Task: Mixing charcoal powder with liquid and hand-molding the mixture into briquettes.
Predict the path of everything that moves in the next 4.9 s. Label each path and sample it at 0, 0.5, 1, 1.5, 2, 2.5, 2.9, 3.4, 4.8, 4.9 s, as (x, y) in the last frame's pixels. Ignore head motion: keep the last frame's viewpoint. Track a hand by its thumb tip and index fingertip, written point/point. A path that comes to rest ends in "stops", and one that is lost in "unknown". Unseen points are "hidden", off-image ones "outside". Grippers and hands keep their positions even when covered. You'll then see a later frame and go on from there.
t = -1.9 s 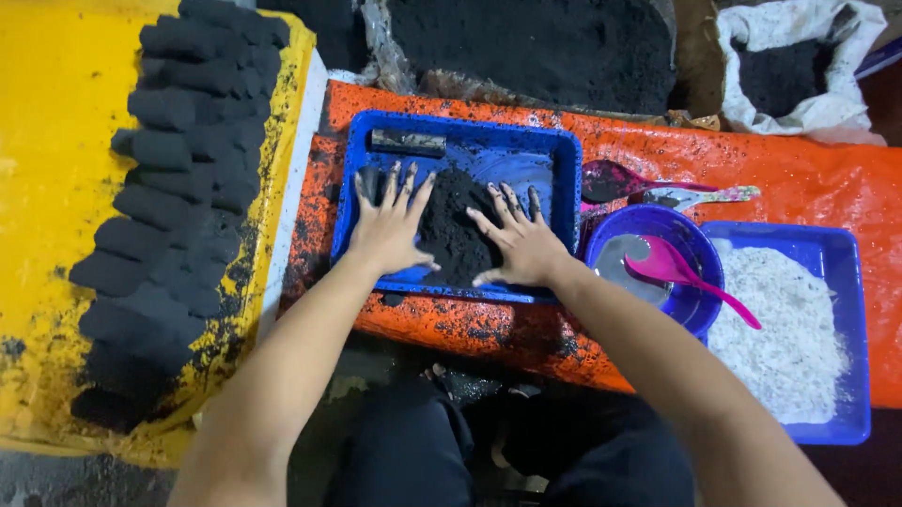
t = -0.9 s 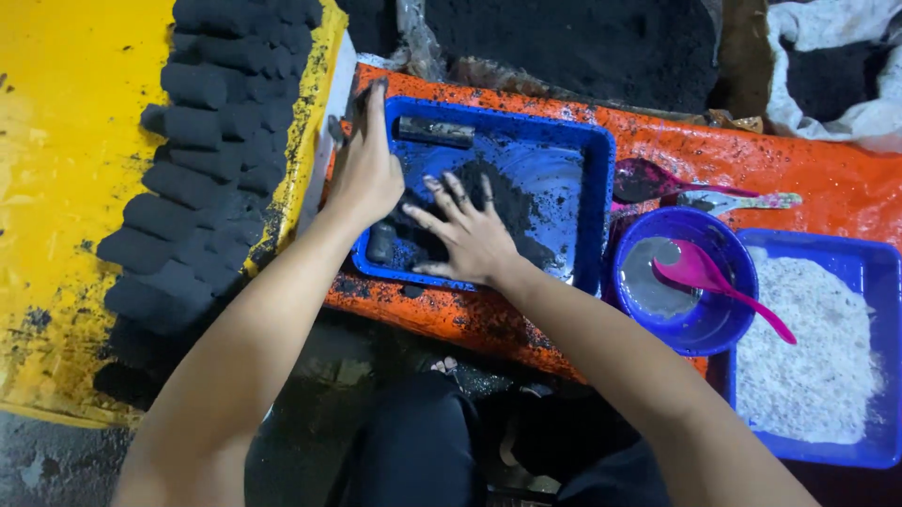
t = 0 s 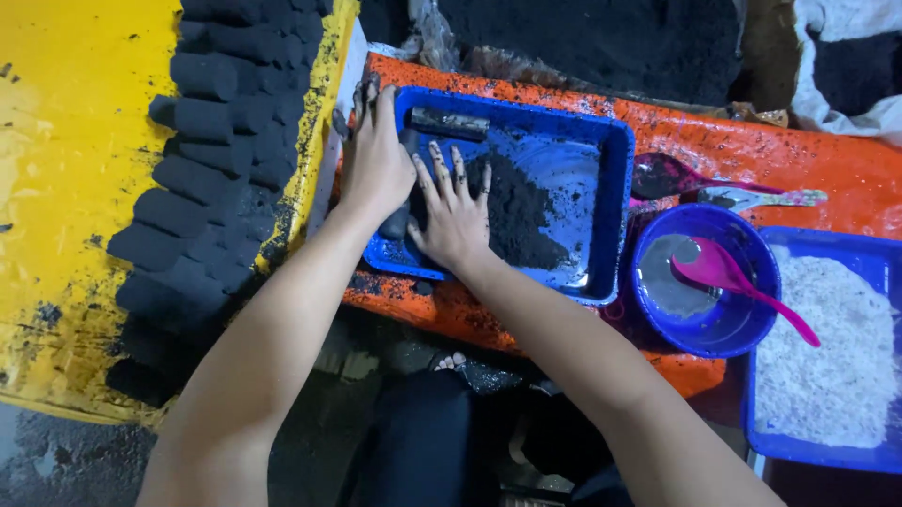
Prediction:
mound of damp black charcoal mixture: (507, 211) (508, 220) (500, 208) (510, 212) (508, 208) (509, 211) (508, 217) (510, 213) (508, 237) (508, 237)
left hand: (393, 145)/(392, 91) (399, 160)/(404, 110) (477, 191)/(448, 163) (483, 194)/(462, 171) (481, 166)/(464, 148) (503, 145)/(501, 135) (492, 161)/(496, 151) (495, 171)/(493, 159) (616, 304)/(610, 299) (633, 325)/(618, 319)
right hand: (411, 223)/(416, 157) (447, 185)/(465, 136) (519, 200)/(511, 191) (538, 224)/(569, 210) (556, 177)/(579, 157) (520, 145)/(518, 136) (525, 174)/(521, 162) (537, 177)/(540, 165) (641, 267)/(642, 261) (658, 275)/(657, 264)

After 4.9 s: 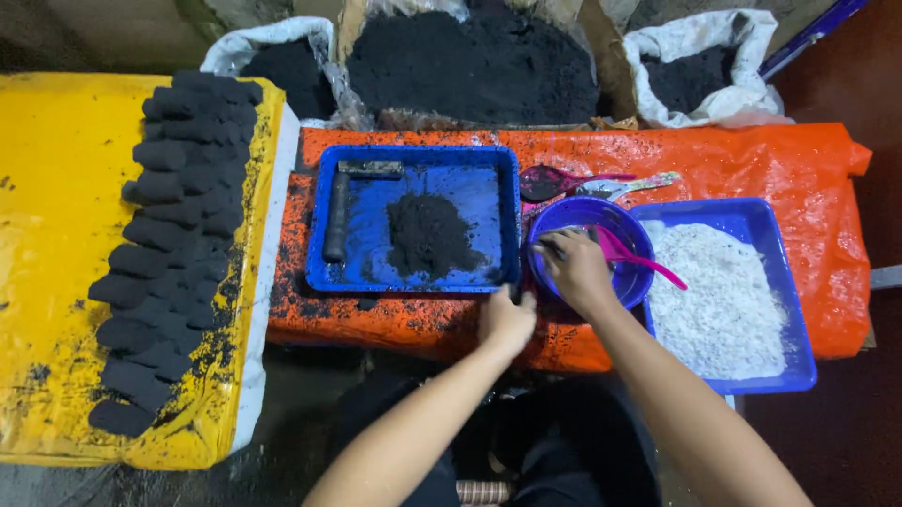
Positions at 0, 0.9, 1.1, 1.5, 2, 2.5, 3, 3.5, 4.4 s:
round purple-blue plastic bowl: (592, 255) (576, 227) (551, 206) (458, 169) (406, 157) (402, 167) (400, 144) (393, 150) (413, 158)
bright pink plastic ladle: (624, 253) (606, 221) (592, 198) (496, 138) (408, 188) (388, 159) (447, 152) (438, 143) (415, 137)
left hand: (529, 295)/(523, 295) (530, 260)/(530, 255) (507, 241)/(502, 236) (410, 209)/(408, 204) (353, 203)/(361, 202) (348, 209)/(355, 210) (345, 192)/(348, 191) (342, 199)/(345, 194) (358, 200)/(363, 200)
right hand: (536, 249)/(534, 241) (637, 242)/(638, 242) (606, 221)/(618, 219) (504, 161)/(517, 152) (424, 212)/(407, 192) (395, 164)/(386, 159) (460, 195)/(449, 151) (445, 179)/(437, 139) (443, 167)/(415, 136)

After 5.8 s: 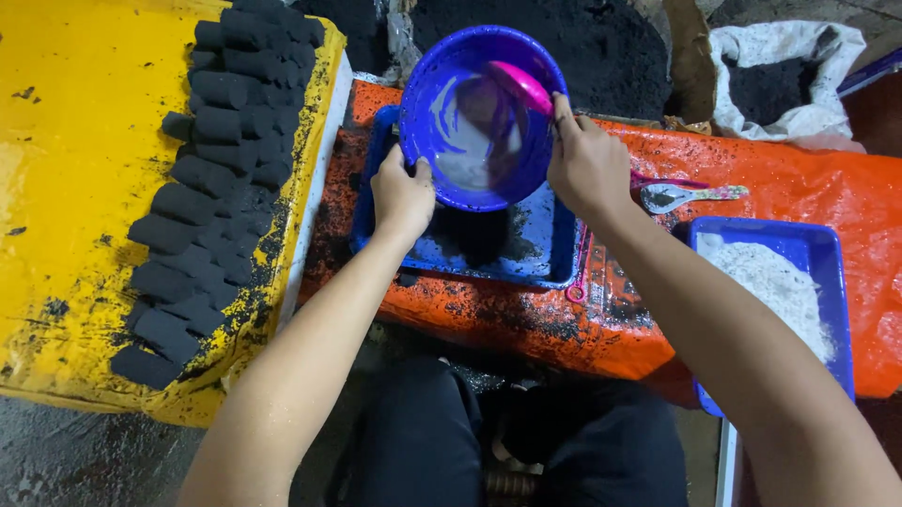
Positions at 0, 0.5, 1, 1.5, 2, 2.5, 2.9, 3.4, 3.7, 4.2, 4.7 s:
round purple-blue plastic bowl: (482, 118) (491, 121) (486, 116) (484, 117) (486, 113) (488, 112) (492, 102) (502, 118) (485, 116) (490, 101) (490, 99)
bright pink plastic ladle: (536, 94) (533, 97) (530, 88) (496, 101) (496, 139) (519, 159) (537, 94) (497, 80) (500, 157) (545, 113) (543, 116)
left hand: (421, 158)/(422, 156) (428, 156)/(431, 154) (422, 153)/(424, 150) (417, 149)/(420, 146) (420, 150)/(422, 148) (423, 145)/(419, 133) (425, 140)/(422, 131) (431, 146)/(439, 142) (419, 147)/(426, 140) (421, 131)/(426, 132) (421, 131)/(425, 129)
right hand: (560, 141)/(554, 97) (560, 137)/(554, 95) (563, 125)/(553, 81) (541, 127)/(522, 96) (545, 165)/(518, 133) (553, 198)/(540, 157) (570, 132)/(563, 88) (531, 88)/(516, 56) (527, 164)/(504, 134) (585, 139)/(565, 93) (581, 142)/(565, 94)

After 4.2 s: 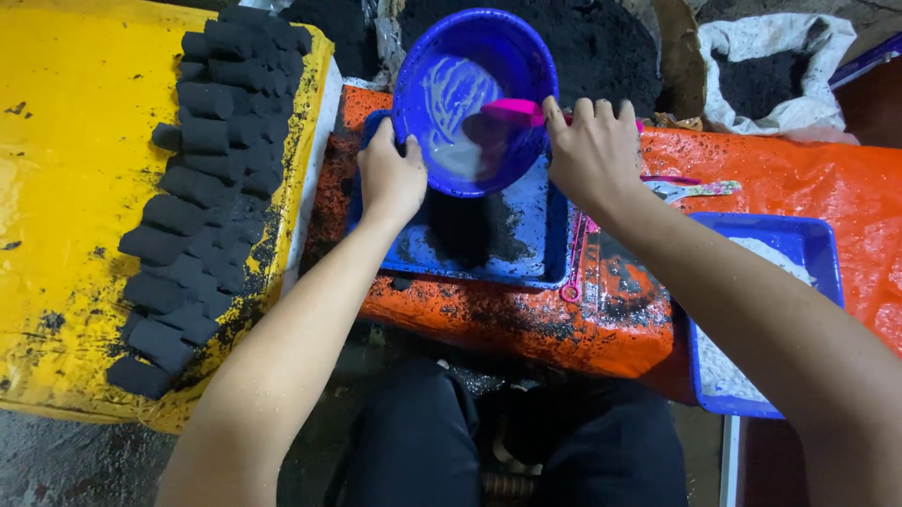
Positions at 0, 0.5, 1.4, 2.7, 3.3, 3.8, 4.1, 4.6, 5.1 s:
round purple-blue plastic bowl: (475, 103) (474, 100) (474, 112) (479, 120) (486, 116) (494, 114) (566, 157) (651, 264) (643, 259)
bright pink plastic ladle: (530, 113) (528, 116) (522, 122) (525, 126) (529, 124) (550, 123) (618, 150) (684, 269) (671, 274)
left hand: (406, 134)/(412, 136) (406, 134)/(411, 132) (404, 147)/(404, 151) (412, 155)/(413, 143) (422, 146)/(417, 138) (436, 157)/(437, 156) (511, 191)/(510, 190) (607, 275)/(600, 277) (446, 253)/(430, 220)
right hand: (571, 138)/(550, 93) (567, 141)/(550, 94) (564, 143)/(546, 99) (567, 145)/(548, 101) (572, 145)/(555, 103) (584, 143)/(576, 104) (654, 169)/(650, 153) (718, 282)/(714, 276) (599, 264)/(600, 229)

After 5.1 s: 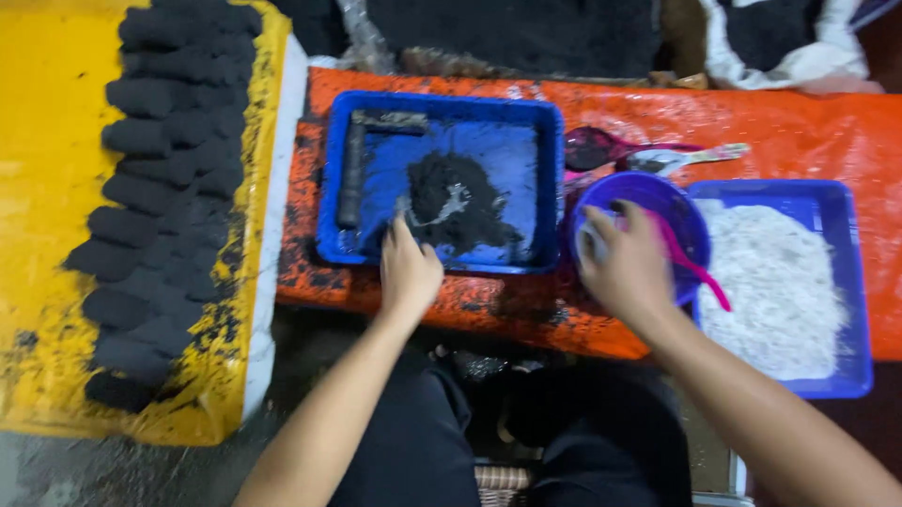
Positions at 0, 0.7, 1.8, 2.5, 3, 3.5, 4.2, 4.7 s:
mound of damp black charcoal mixture: (455, 201) (440, 193) (442, 190) (437, 193) (439, 192) (449, 188) (455, 179) (449, 178)
left hand: (422, 245)/(403, 210) (439, 226)/(435, 180) (421, 197)/(434, 185) (412, 205)/(419, 168) (435, 231)/(427, 166) (431, 191)/(449, 168) (445, 176)/(439, 187) (438, 179)/(434, 145)
right hand: (588, 249)/(588, 210) (448, 212)/(461, 157) (472, 190)/(464, 184) (459, 183)/(455, 174) (456, 245)/(449, 168) (470, 196)/(449, 170) (465, 191)/(481, 195) (459, 195)/(472, 183)

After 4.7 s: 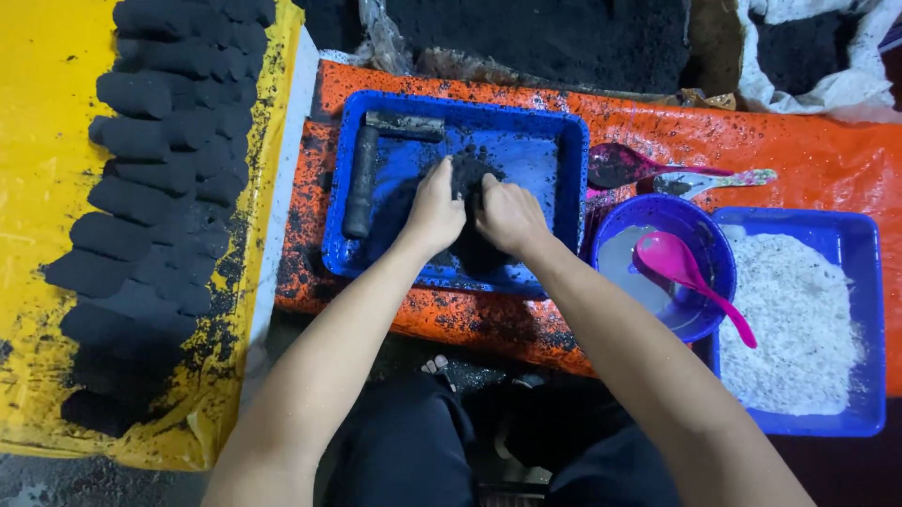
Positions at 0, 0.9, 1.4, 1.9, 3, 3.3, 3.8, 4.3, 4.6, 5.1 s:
mound of damp black charcoal mixture: (469, 197) (462, 196) (465, 192) (463, 193) (465, 215) (468, 215) (460, 202) (461, 179) (471, 193) (472, 193)
left hand: (455, 195)/(452, 158) (450, 184)/(462, 168) (446, 173)/(448, 175) (439, 187)/(444, 178) (445, 181)/(426, 154) (460, 200)/(444, 168) (440, 218)/(444, 174) (442, 186)/(444, 166) (447, 177)/(444, 161) (454, 145)/(464, 178)
right hand: (476, 213)/(489, 199) (476, 207)/(480, 197) (488, 193)/(485, 182) (477, 205)/(479, 196) (483, 164)/(480, 142) (459, 178)/(453, 165) (478, 221)/(456, 172) (475, 174)/(474, 153) (486, 154)/(492, 158) (475, 164)/(474, 177)

